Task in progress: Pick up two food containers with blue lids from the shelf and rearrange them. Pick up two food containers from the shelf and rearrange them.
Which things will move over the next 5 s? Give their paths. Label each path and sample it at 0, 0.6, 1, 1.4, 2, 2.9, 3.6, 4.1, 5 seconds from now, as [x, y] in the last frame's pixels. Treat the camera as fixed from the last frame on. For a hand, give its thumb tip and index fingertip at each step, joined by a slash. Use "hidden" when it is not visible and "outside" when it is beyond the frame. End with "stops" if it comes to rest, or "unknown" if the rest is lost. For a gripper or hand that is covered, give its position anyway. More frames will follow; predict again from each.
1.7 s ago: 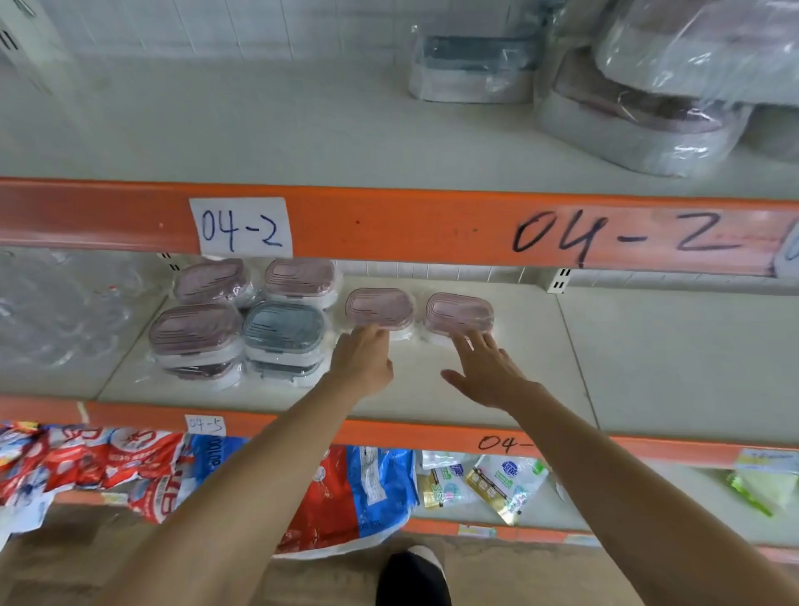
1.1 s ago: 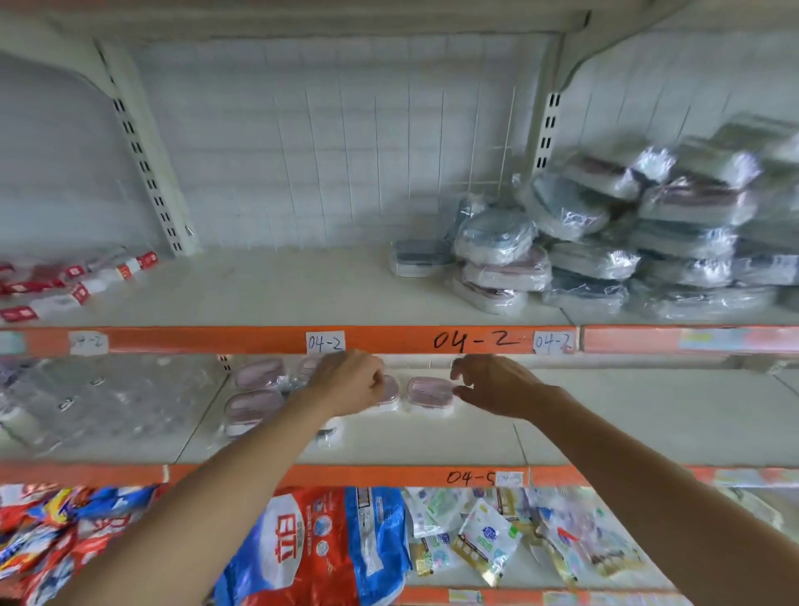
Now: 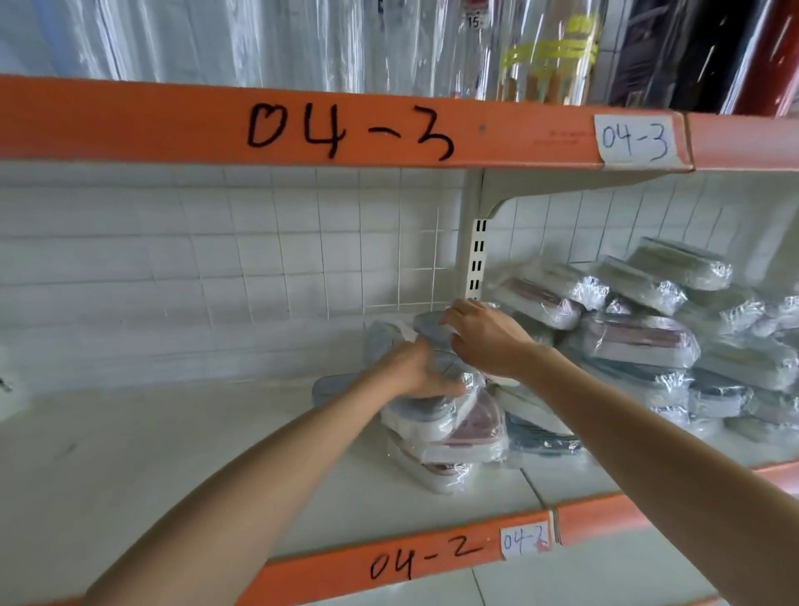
blue-lidded food container: [431, 400] [244, 403] [184, 447] [83, 478] [84, 484] outside outside outside outside
blue-lidded food container: [387, 341] [331, 362] [318, 365] [229, 467] [206, 462] outside outside outside outside
left hand: [465, 385]/[429, 348] [273, 405]/[253, 372] [212, 449]/[188, 412] [118, 480]/[95, 441] [111, 506]/[84, 445] outside outside outside outside
right hand: [451, 329]/[439, 313] [330, 370]/[340, 339] [318, 367]/[314, 352] [214, 429]/[230, 441] [185, 490]/[206, 429] outside outside outside outside

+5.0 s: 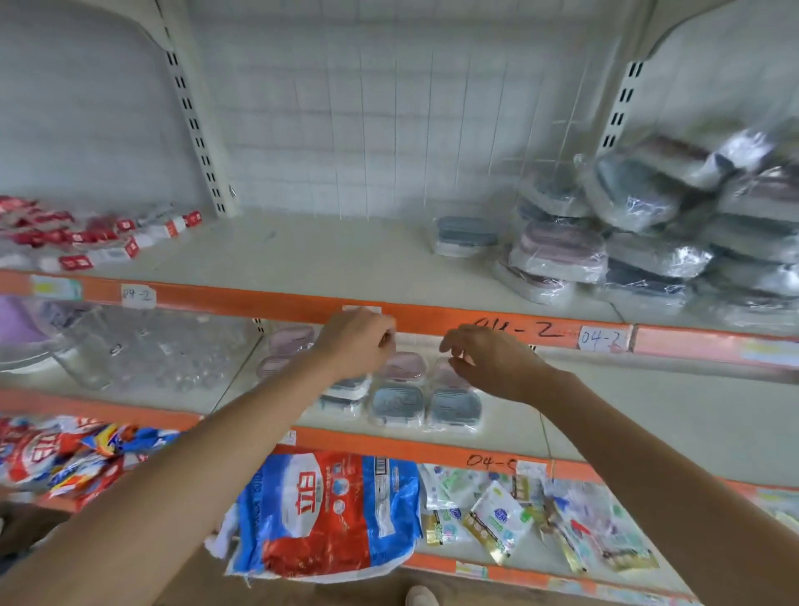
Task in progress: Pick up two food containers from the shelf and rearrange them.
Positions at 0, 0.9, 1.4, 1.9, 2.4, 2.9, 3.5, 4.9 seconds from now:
blue-lidded food container: [466, 236] [471, 234] [344, 238] [340, 240] [346, 234] [314, 335] [378, 417] [404, 362]
pink-lidded food container: [561, 251] [550, 250] [430, 254] [420, 251] [416, 242] [400, 340] [452, 424] [460, 366]
left hand: [387, 335]/[383, 346] [469, 243]/[474, 219] [349, 250]/[345, 228] [346, 254]/[342, 221] [350, 262]/[340, 209] [322, 370]/[299, 298] [375, 437]/[375, 386] [410, 390]/[401, 405]
right hand: [450, 356]/[439, 346] [508, 258]/[520, 221] [394, 266]/[402, 231] [416, 263]/[418, 226] [415, 262]/[427, 214] [406, 381]/[414, 308] [453, 447]/[458, 404] [467, 386]/[461, 365]

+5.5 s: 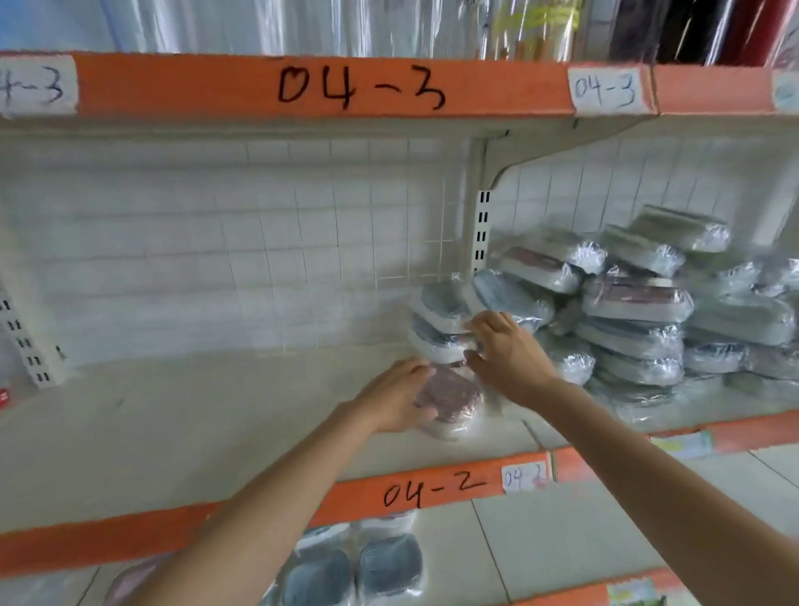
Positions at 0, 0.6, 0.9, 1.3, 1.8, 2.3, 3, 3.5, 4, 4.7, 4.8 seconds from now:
pink-lidded food container: [449, 399] [433, 385] [309, 359] [250, 380] [245, 380] [251, 369] outside [334, 537] [328, 545] [326, 554] [326, 554]
blue-lidded food container: [509, 300] [480, 260] [370, 324] [337, 355] [331, 353] [324, 357] outside [390, 529] [401, 527] [400, 535] [400, 535]
left hand: [435, 404]/[437, 362] [424, 390]/[420, 347] [297, 373]/[294, 333] [255, 389]/[229, 354] [261, 386]/[234, 351] [268, 402]/[229, 347] outside [341, 566]/[326, 527] [333, 580]/[333, 541] [338, 558]/[343, 561] [372, 528]/[375, 527]
right hand: [468, 345]/[464, 319] [465, 282]/[477, 238] [377, 339]/[360, 298] [325, 377]/[330, 335] [320, 363]/[336, 333] [325, 387]/[334, 323] outside/[346, 589] [392, 555]/[388, 506] [393, 559]/[384, 522] [449, 542]/[435, 493] [458, 494]/[447, 450]

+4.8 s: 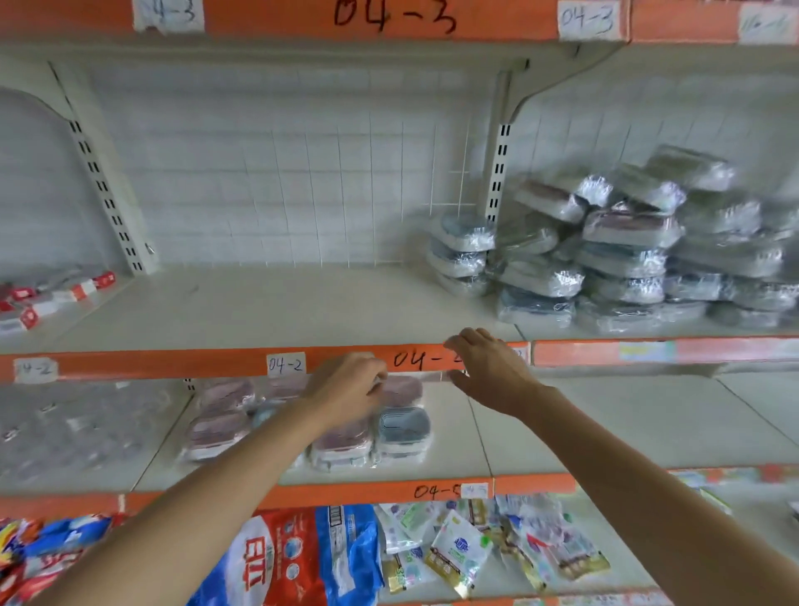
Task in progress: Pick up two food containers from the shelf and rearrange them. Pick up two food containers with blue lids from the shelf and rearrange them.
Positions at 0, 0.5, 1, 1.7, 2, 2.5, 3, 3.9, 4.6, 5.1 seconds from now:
blue-lidded food container: [463, 232] [467, 228] [475, 212] [462, 194] [499, 186] [441, 216] [385, 292] [376, 276] [404, 453] [396, 379]
blue-lidded food container: [457, 260] [457, 260] [457, 260] [457, 260] [460, 253] [388, 254] [319, 294] [314, 282] [340, 446] [351, 379]
left hand: [379, 379]/[382, 382] [430, 259]/[427, 261] [435, 246]/[443, 231] [422, 257]/[428, 249] [440, 275]/[461, 232] [377, 268]/[382, 249] [318, 307]/[309, 279] [326, 311]/[300, 259] [348, 476]/[331, 410] [359, 394]/[339, 363]
right hand: [446, 364]/[441, 335] [465, 228]/[484, 210] [462, 221]/[484, 192] [451, 208]/[470, 172] [486, 203]/[508, 157] [434, 230]/[446, 193] [393, 302]/[378, 265] [379, 298]/[385, 241] [401, 483]/[394, 421] [391, 395]/[395, 363]

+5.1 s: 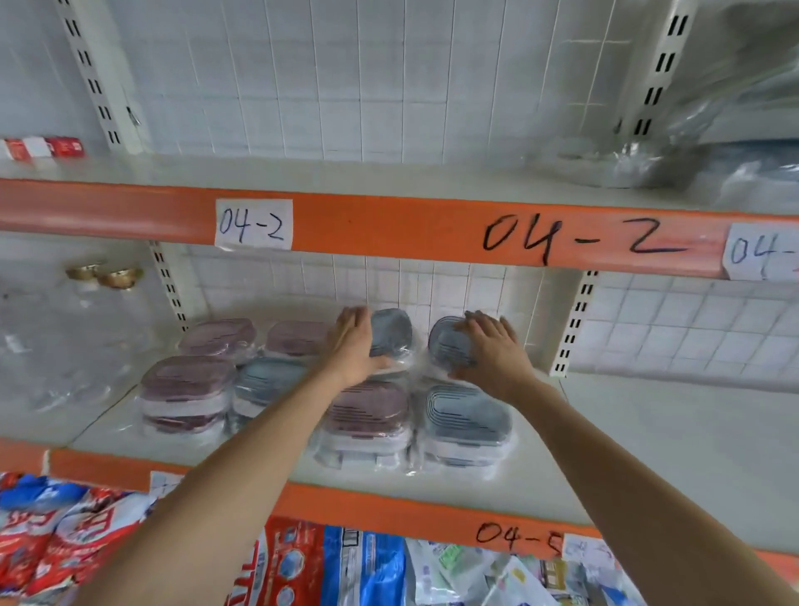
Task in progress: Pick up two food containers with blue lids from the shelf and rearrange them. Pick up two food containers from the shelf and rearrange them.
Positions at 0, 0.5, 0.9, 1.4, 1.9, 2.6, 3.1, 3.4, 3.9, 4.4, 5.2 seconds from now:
grey-green-lidded food container: [599, 162] [599, 162] [599, 162] [599, 162] [609, 137] [464, 177] [379, 184] [380, 193] [378, 206] [335, 239] [363, 397]
grey-green-lidded food container: [798, 126] [798, 126] [798, 126] [798, 126] [774, 118] [624, 114] [497, 159] [505, 153] [504, 162] [562, 183] [471, 413]
left hand: [395, 359]/[370, 308] [392, 365]/[381, 323] [380, 443]/[391, 430] [668, 167]/[627, 185] [671, 127]/[644, 136] [512, 136]/[470, 141] [403, 161]/[368, 138] [410, 171]/[370, 129] [421, 195]/[372, 141] [394, 271]/[284, 121] [371, 429]/[354, 355]
right hand: [446, 367]/[456, 319] [443, 372]/[455, 333] [492, 438]/[488, 405] outside [786, 105]/[793, 84] [608, 121]/[625, 89] [485, 169]/[501, 131] [489, 161]/[505, 125] [491, 176]/[520, 125] [570, 292]/[578, 98] [463, 457]/[482, 373]

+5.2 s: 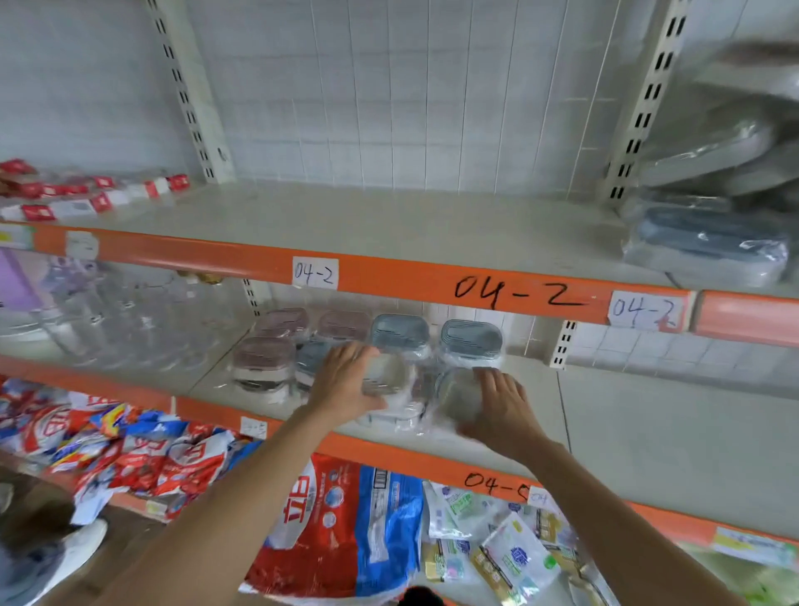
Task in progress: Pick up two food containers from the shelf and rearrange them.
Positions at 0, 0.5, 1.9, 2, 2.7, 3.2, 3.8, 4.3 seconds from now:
grey-green-lidded food container: [387, 379] [396, 369] hidden hidden hidden hidden [408, 348] [408, 348]
grey-green-lidded food container: [459, 396] [460, 379] [481, 374] stops
pink-lidded food container: [767, 70] [767, 70] [767, 70] [767, 70] [781, 87] [780, 65] [486, 183] [432, 215]
grey-green-lidded food container: outside outside outside outside outside outside [563, 178] [513, 202]
left hand: [389, 402]/[380, 350] [401, 387]/[406, 349] [753, 120]/[740, 119] [752, 107]/[738, 105] [739, 81]/[789, 25] [740, 74]/[782, 17] [453, 222]/[459, 182] [435, 233]/[422, 185]
right hand: [451, 425]/[472, 368] [454, 395]/[457, 359] outside outside outside outside [586, 191]/[574, 157] [496, 202]/[510, 169]

